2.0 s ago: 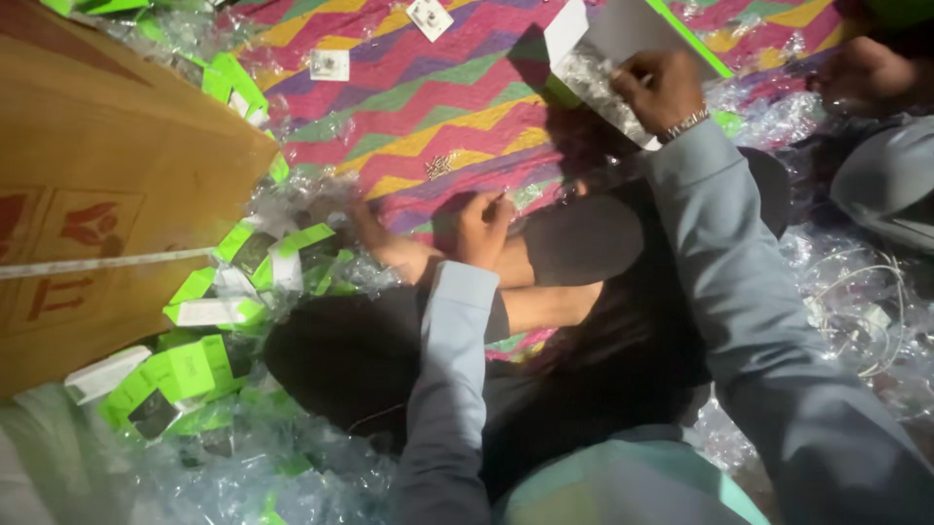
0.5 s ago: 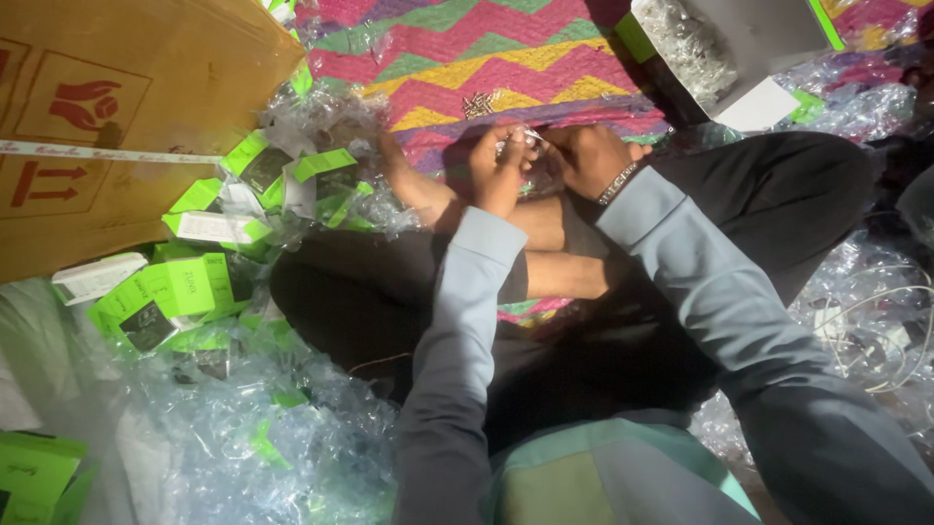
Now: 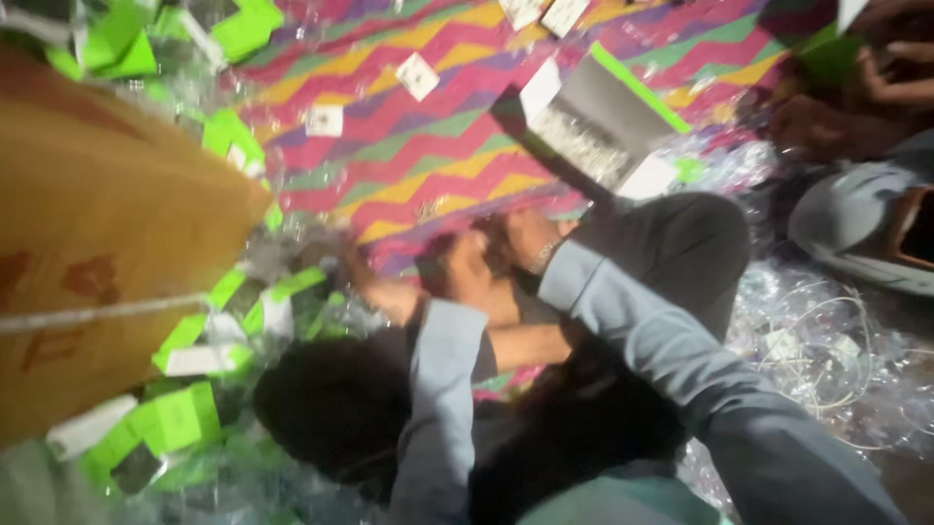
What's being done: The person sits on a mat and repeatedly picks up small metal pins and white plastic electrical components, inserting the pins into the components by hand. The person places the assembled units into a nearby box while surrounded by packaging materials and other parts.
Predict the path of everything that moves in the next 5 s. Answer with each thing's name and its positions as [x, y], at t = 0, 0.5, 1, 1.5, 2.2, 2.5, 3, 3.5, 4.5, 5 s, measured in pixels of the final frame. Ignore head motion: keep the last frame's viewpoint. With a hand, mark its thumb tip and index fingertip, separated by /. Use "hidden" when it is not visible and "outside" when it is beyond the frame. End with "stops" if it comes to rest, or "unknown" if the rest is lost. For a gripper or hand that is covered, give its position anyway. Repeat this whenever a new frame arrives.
thin metal screwdriver: [469, 231] [459, 231] [516, 158] [466, 241] [465, 243] [461, 243] [461, 243] [463, 242] [467, 218] [462, 224]
left hand: [489, 242]/[493, 242] [459, 246]/[450, 243] [485, 266]/[486, 269] [425, 230]/[417, 231] [420, 230]/[412, 229] [407, 231]/[405, 222] [405, 235]/[395, 220] [411, 222]/[404, 214] [453, 229]/[461, 235] [407, 226]/[411, 234]
right hand: [491, 233]/[482, 215] [457, 242]/[461, 242] [503, 170]/[507, 177] [470, 252]/[466, 238] [467, 254]/[476, 244] [466, 252]/[475, 243] [466, 251]/[477, 245] [467, 250]/[476, 243] [464, 228]/[465, 226] [463, 233]/[457, 222]

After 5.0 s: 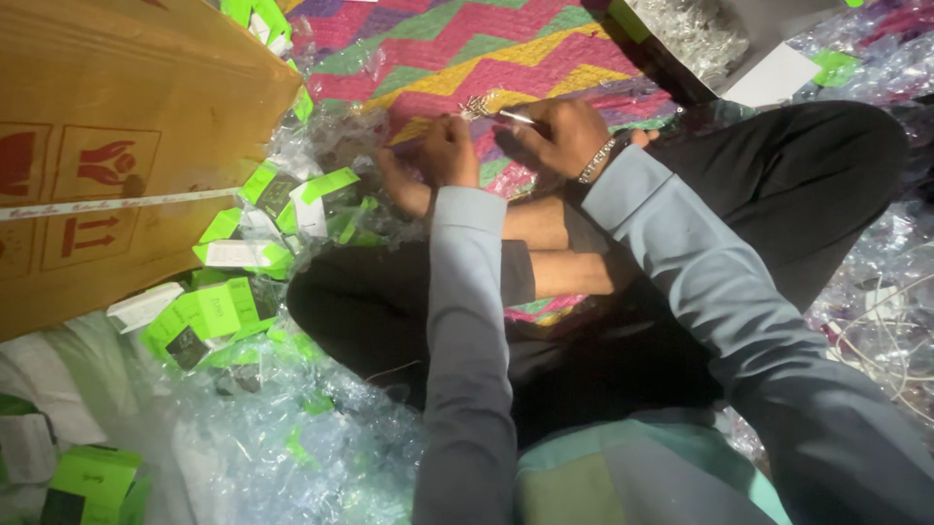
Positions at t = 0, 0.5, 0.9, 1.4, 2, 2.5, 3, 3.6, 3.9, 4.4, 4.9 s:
thin metal screwdriver: [517, 118] [515, 119] [532, 91] [512, 130] [528, 113] [520, 115] [516, 138] [527, 112] [532, 99] [526, 116] [571, 70]
left hand: [454, 116]/[458, 125] [459, 116]/[461, 127] [535, 174]/[520, 179] [480, 141]/[493, 117] [520, 139]/[521, 128] [501, 138]/[502, 131] [505, 132]/[508, 129] [527, 146]/[530, 133] [530, 147]/[523, 133] [531, 144]/[535, 154] [539, 167]/[537, 164]
right hand: [517, 130]/[512, 114] [519, 133]/[523, 122] [528, 102]/[532, 94] [512, 143]/[501, 122] [521, 139]/[518, 135] [527, 124]/[524, 121] [522, 144]/[517, 140] [539, 124]/[541, 118] [527, 112]/[527, 111] [527, 128]/[539, 131] [571, 56]/[577, 62]

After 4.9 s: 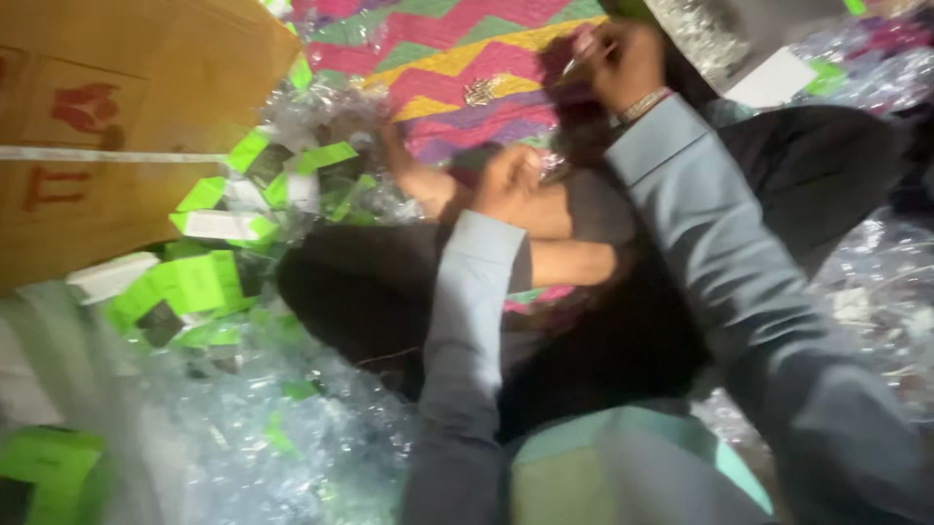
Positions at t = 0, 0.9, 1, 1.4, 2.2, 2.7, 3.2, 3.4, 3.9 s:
thin metal screwdriver: [576, 61] [528, 108] [528, 109] [537, 93] hidden hidden hidden hidden hidden
left hand: [538, 155]/[536, 153] [465, 101]/[464, 99] [463, 101]/[450, 92] [470, 111]/[460, 112] [550, 168]/[548, 161] [626, 239]/[621, 238] [609, 227]/[602, 228] [599, 224]/[593, 225] [546, 132]/[543, 138]
right hand: [578, 46]/[582, 54] [524, 118]/[540, 110] [524, 118]/[543, 111] [536, 104]/[543, 91] [646, 62]/[651, 36] [650, 22]/[650, 20] [621, 25]/[630, 15] [620, 26]/[628, 22] [624, 31]/[632, 24]

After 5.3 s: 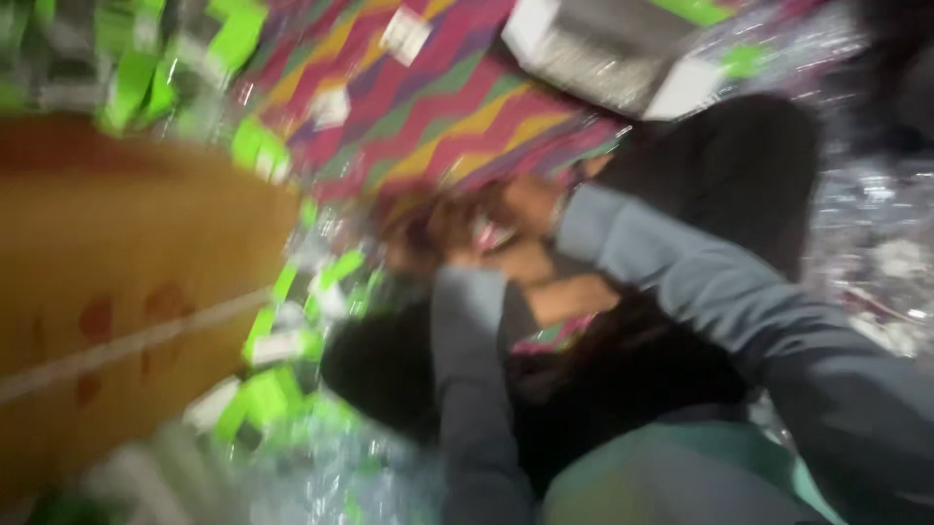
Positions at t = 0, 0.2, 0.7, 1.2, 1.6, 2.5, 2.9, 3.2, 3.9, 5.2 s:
thin metal screwdriver: hidden [491, 200] [486, 188] [481, 177] [477, 168] hidden hidden [509, 185] hidden hidden
left hand: [457, 191]/[466, 193] [464, 189]/[475, 191] [509, 205]/[510, 199] [484, 195]/[492, 185] [480, 192]/[492, 196] [433, 179]/[427, 179] [432, 173]/[424, 159] [445, 159]/[438, 156] [448, 166]/[441, 161] [446, 167]/[440, 158]
right hand: [489, 217]/[480, 206] [497, 215]/[488, 202] [505, 173]/[486, 156] [483, 189]/[491, 192] [490, 189]/[488, 182] [483, 205]/[479, 189] [498, 220]/[491, 203] [531, 194]/[512, 180] [570, 57]/[577, 56] [603, 42]/[599, 26]

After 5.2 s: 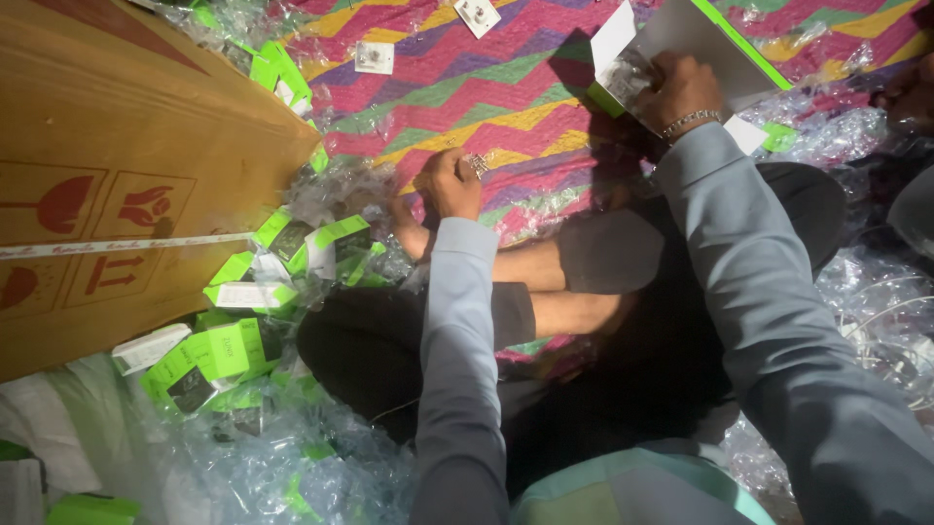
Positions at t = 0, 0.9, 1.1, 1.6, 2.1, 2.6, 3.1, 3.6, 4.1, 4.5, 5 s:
thin metal screwdriver: hidden [544, 169] [552, 151] [527, 196] [523, 190] [525, 177] [526, 166] [529, 168] [560, 134] [512, 183] [516, 185]
small metal terminal: hidden [528, 190] [532, 198] [515, 186] [510, 184] [514, 185] [518, 186] [520, 192] hidden hidden hidden
left hand: [465, 160]/[462, 149] [535, 198]/[534, 194] [527, 190]/[529, 189] [509, 181]/[514, 182] [509, 182]/[511, 183] [551, 220]/[557, 215] [525, 188]/[514, 180] [523, 193]/[525, 190] [560, 244]/[559, 236] [462, 166]/[457, 156] [462, 170]/[456, 146]
right hand: [649, 86]/[649, 70] [544, 193]/[541, 195] [547, 166]/[550, 168] [536, 203]/[527, 190] [533, 198]/[527, 190] [555, 169]/[540, 160] [518, 187]/[526, 193] [519, 193]/[520, 194] [569, 109]/[565, 122] [516, 193]/[530, 185] [520, 193]/[520, 177]

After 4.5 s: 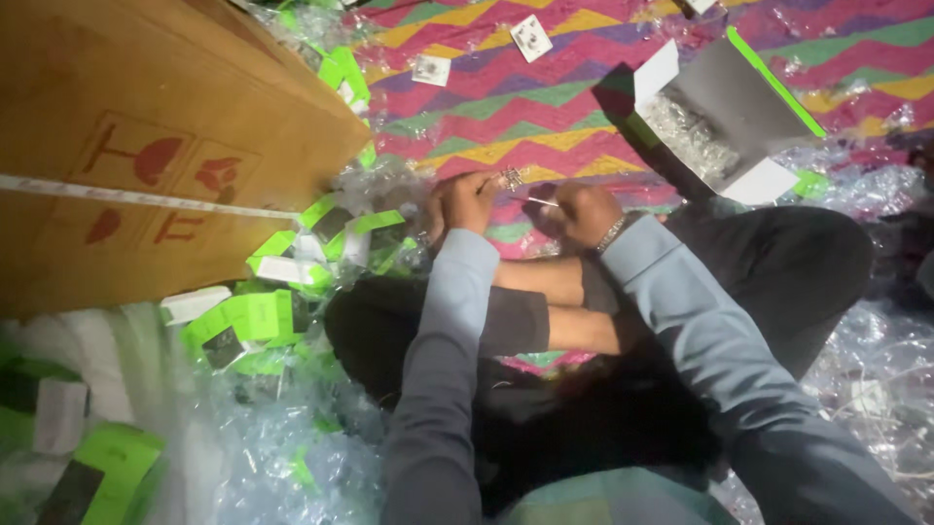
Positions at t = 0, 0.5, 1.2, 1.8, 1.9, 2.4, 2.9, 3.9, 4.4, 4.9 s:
thin metal screwdriver: [543, 201] [547, 203] [533, 213] [533, 218] [532, 219] [530, 219] [531, 218] [592, 188] [629, 169] [566, 193]
left hand: [496, 181]/[494, 171] [496, 184]/[494, 161] [474, 188]/[475, 181] [473, 184]/[476, 170] [475, 183]/[477, 171] [476, 183]/[478, 173] [477, 184]/[477, 172] [546, 231]/[545, 225] [558, 213]/[560, 196] [551, 216]/[551, 206]
right hand: [545, 210]/[560, 206] [549, 210]/[552, 196] [531, 222]/[532, 212] [532, 226]/[532, 216] [532, 226]/[534, 218] [532, 228]/[537, 221] [533, 230]/[536, 220] [665, 149]/[676, 144] [630, 161]/[626, 156] [559, 213]/[559, 204]

